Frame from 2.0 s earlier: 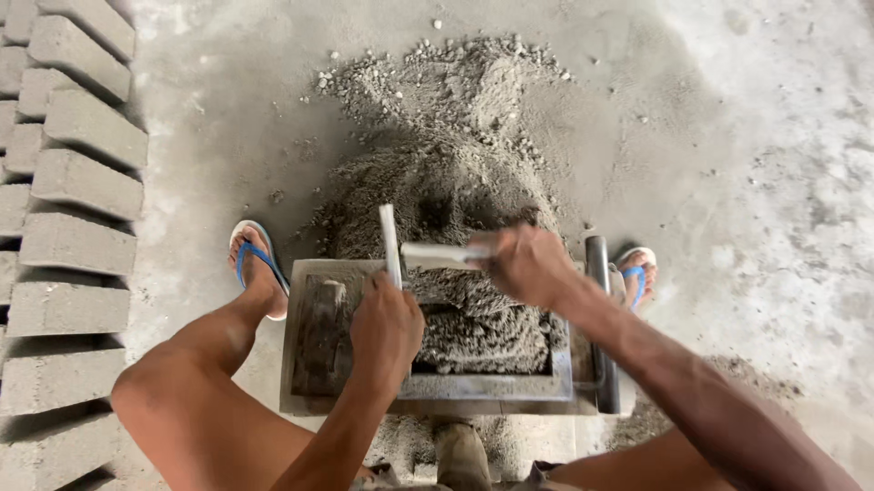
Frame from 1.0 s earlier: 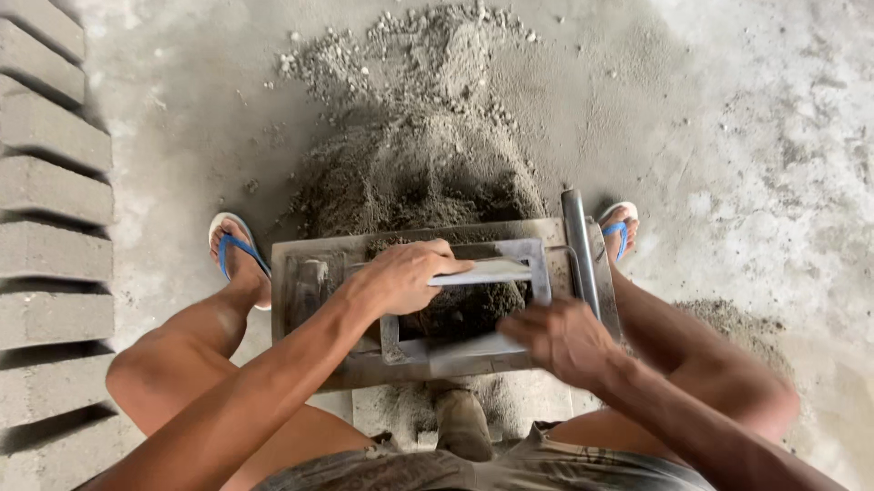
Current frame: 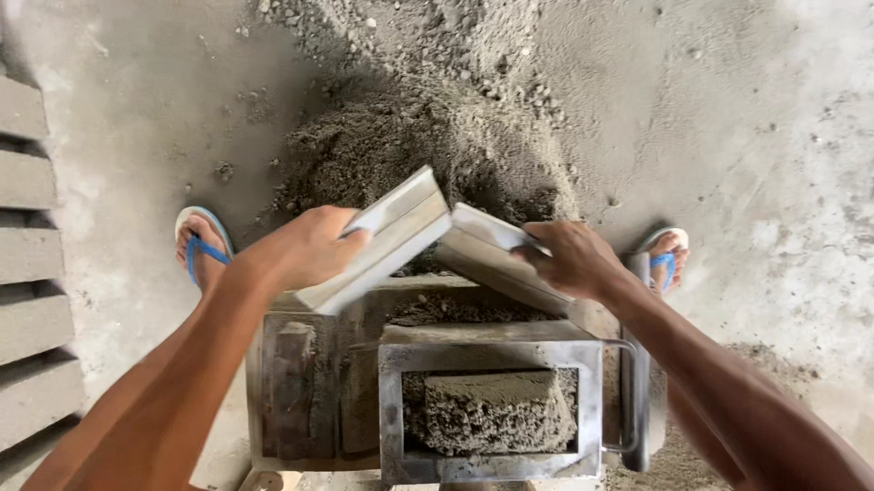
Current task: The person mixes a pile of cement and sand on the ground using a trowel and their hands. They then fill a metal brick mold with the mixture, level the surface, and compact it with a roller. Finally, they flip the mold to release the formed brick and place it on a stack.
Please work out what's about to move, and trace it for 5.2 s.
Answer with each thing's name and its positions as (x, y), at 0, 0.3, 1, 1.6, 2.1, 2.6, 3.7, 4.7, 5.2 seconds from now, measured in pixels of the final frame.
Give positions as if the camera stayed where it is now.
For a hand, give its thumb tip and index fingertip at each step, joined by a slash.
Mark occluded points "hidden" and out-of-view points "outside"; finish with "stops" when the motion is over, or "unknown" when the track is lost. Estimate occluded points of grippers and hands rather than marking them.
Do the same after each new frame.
metal scraper plate: (376, 241) (289, 261) (376, 356) (448, 399) (505, 415) (315, 369) (436, 200) stops
metal scraper plate: (503, 256) (467, 269) (463, 379) (535, 392) (493, 463) (649, 420) (507, 194) stops
wooden press block: (269, 480) (269, 480) (269, 480) (269, 480) (269, 480) (269, 480) hidden outside outside
left hand: (361, 246)/(368, 249) (278, 274)/(270, 284) (389, 435)/(365, 393) (458, 490)/(432, 445) (459, 437)/(510, 410) (316, 418)/(306, 417) (347, 360)/(342, 351) (266, 490)/(237, 475) outside
right hand: (522, 259)/(525, 263) (486, 259)/(471, 245) (516, 410)/(486, 381) outside/(563, 433) (555, 470)/(549, 481) (656, 439)/(652, 456) (641, 387)/(640, 368) outside outside

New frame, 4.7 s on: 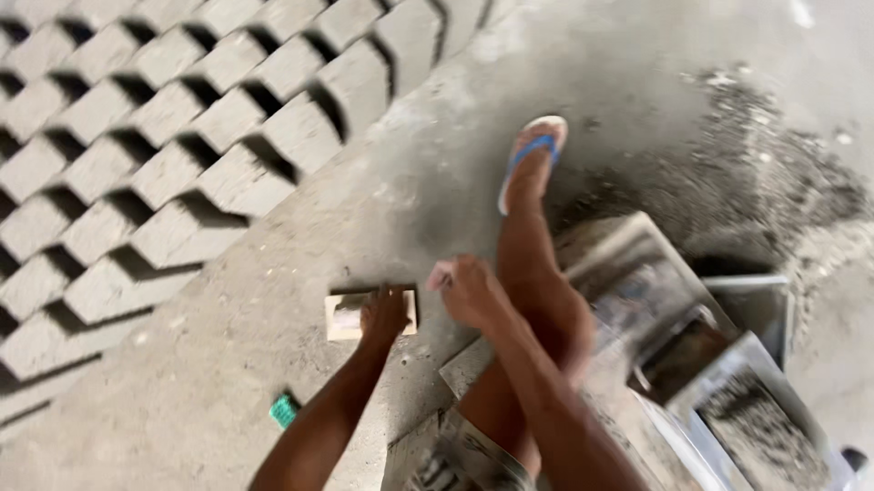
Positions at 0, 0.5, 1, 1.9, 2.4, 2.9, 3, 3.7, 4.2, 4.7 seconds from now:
metal pipe roller: (743, 481) (743, 481) (743, 481) outside outside outside outside outside outside outside
wooden press block: (369, 314) (408, 295) outside (802, 463) (791, 455) (772, 440) (771, 436) (770, 437) (774, 441) (779, 438)
left hand: (411, 325)/(400, 293) (419, 311)/(417, 267) outside outside/(837, 484) (745, 468)/(799, 398) (724, 441)/(782, 392) (724, 443)/(782, 393) (730, 455)/(786, 396) (734, 462)/(786, 398) (749, 464)/(794, 398)
right hand: (446, 283)/(438, 273) (487, 273)/(473, 256) outside outside outside outside outside outside outside outside

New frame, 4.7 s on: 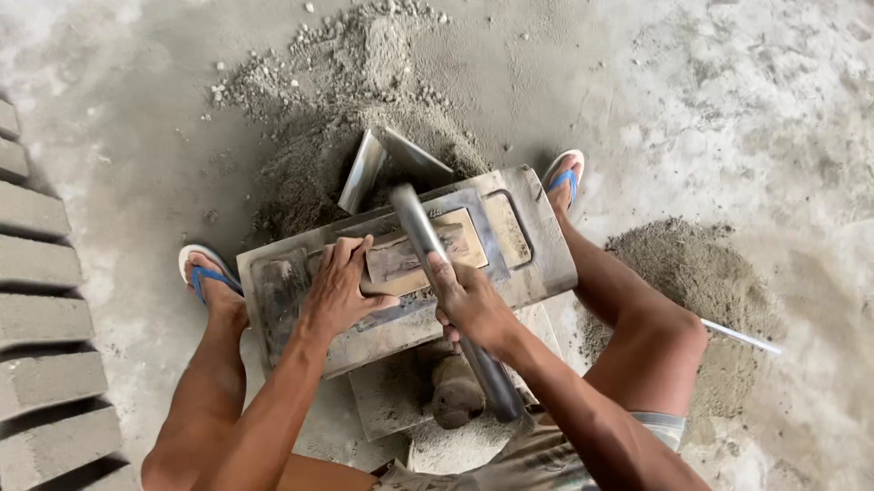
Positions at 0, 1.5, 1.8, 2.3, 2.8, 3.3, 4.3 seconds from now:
wide metal trowel plate: (740, 336) (740, 336) (740, 336) (740, 336) (740, 336) (740, 336) (781, 332)
metal pipe roller: (456, 303) (518, 230) stops
wooden press block: (417, 258) (322, 297) (280, 286) (244, 489) (321, 434) (321, 434) hidden
left hand: (402, 310)/(372, 248) (351, 321)/(312, 294) (300, 324)/(250, 284) outside/(230, 485) (166, 402)/(130, 396) (444, 257)/(443, 224) (751, 333)/(732, 321)
right hand: (437, 263)/(432, 299) (374, 284)/(341, 270) (310, 300)/(279, 272) outside/(199, 482) (233, 408)/(190, 399) (453, 223)/(462, 188) (799, 349)/(797, 353)

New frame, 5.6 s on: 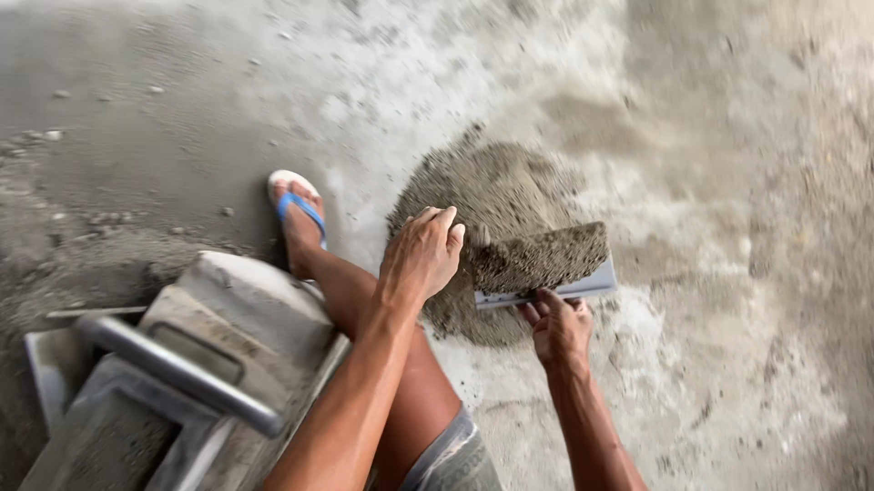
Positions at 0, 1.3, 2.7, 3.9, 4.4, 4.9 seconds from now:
wide metal trowel plate: (544, 267) outside (405, 215) (279, 396) outside outside
left hand: (454, 236)/(449, 219) outside (288, 264)/(291, 220) (129, 404)/(132, 351) outside outside
right hand: (537, 295)/(558, 295) (68, 473)/(73, 441) (434, 225)/(442, 215) (332, 365)/(339, 321) (85, 422)/(74, 386) (92, 464)/(116, 424)

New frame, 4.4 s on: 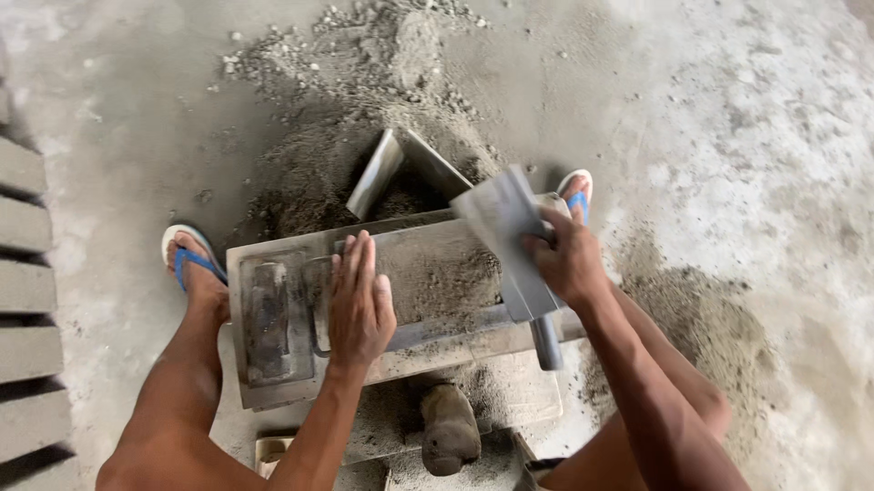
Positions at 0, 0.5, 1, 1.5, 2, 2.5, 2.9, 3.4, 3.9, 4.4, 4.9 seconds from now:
wide metal trowel plate: (512, 243) (463, 275) (456, 285) (543, 225) (539, 245) (475, 260) (466, 288) (524, 206) (525, 274) (557, 331) (788, 313)
left hand: (382, 280)/(373, 242) (339, 285)/(337, 244) (357, 279)/(354, 240) (381, 276)/(376, 238) (377, 275)/(374, 238) (225, 327)/(224, 275) (366, 285)/(362, 245) (387, 281)/(383, 244) (378, 281)/(375, 244) (377, 284)/(372, 247) (664, 269)/(676, 243)
right hand: (521, 252)/(527, 223) (478, 274)/(502, 263) (454, 295)/(499, 253) (538, 245)/(563, 216) (536, 254)/(558, 240) (454, 276)/(484, 273) (461, 303)/(500, 264) (533, 226)/(558, 210) (526, 277)/(559, 269) (546, 340)/(573, 339) (799, 349)/(841, 324)

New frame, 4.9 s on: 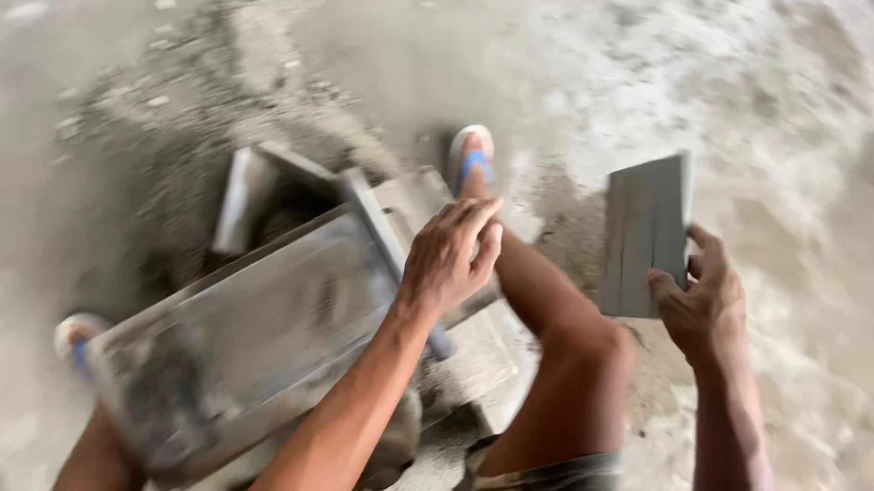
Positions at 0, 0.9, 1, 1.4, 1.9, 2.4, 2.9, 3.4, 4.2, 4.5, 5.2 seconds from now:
wide metal trowel plate: (646, 236) (630, 282) stops
metal pipe roller: (391, 256) (391, 256) (391, 256) (391, 256) (391, 256) (391, 256) (391, 256) (399, 267) (366, 309) (298, 392) (320, 384)
dark press plate with handle: (161, 398) (161, 398) (161, 398) (161, 398) (161, 398) (167, 391) (198, 353) (312, 302) (303, 302) (293, 308) (304, 316)
left hand: (496, 238)/(502, 205) (411, 166)/(421, 147) (385, 156)/(403, 140) (369, 161)/(384, 148) (208, 278)/(219, 259) (171, 375)/(124, 408) (199, 378)/(155, 361) (334, 327)/(302, 296) (333, 327)/(297, 275) (283, 378)/(234, 315) (286, 380)/(236, 318)
right hand: (654, 276)/(691, 236) (461, 304)/(451, 259) (441, 259)/(426, 226) (464, 258)/(431, 247) (330, 243)/(315, 240) (220, 414)/(214, 381) (433, 288)/(435, 292) (430, 281)/(427, 299) (336, 301)/(352, 296) (228, 366)/(266, 388) (257, 352)/(290, 379)

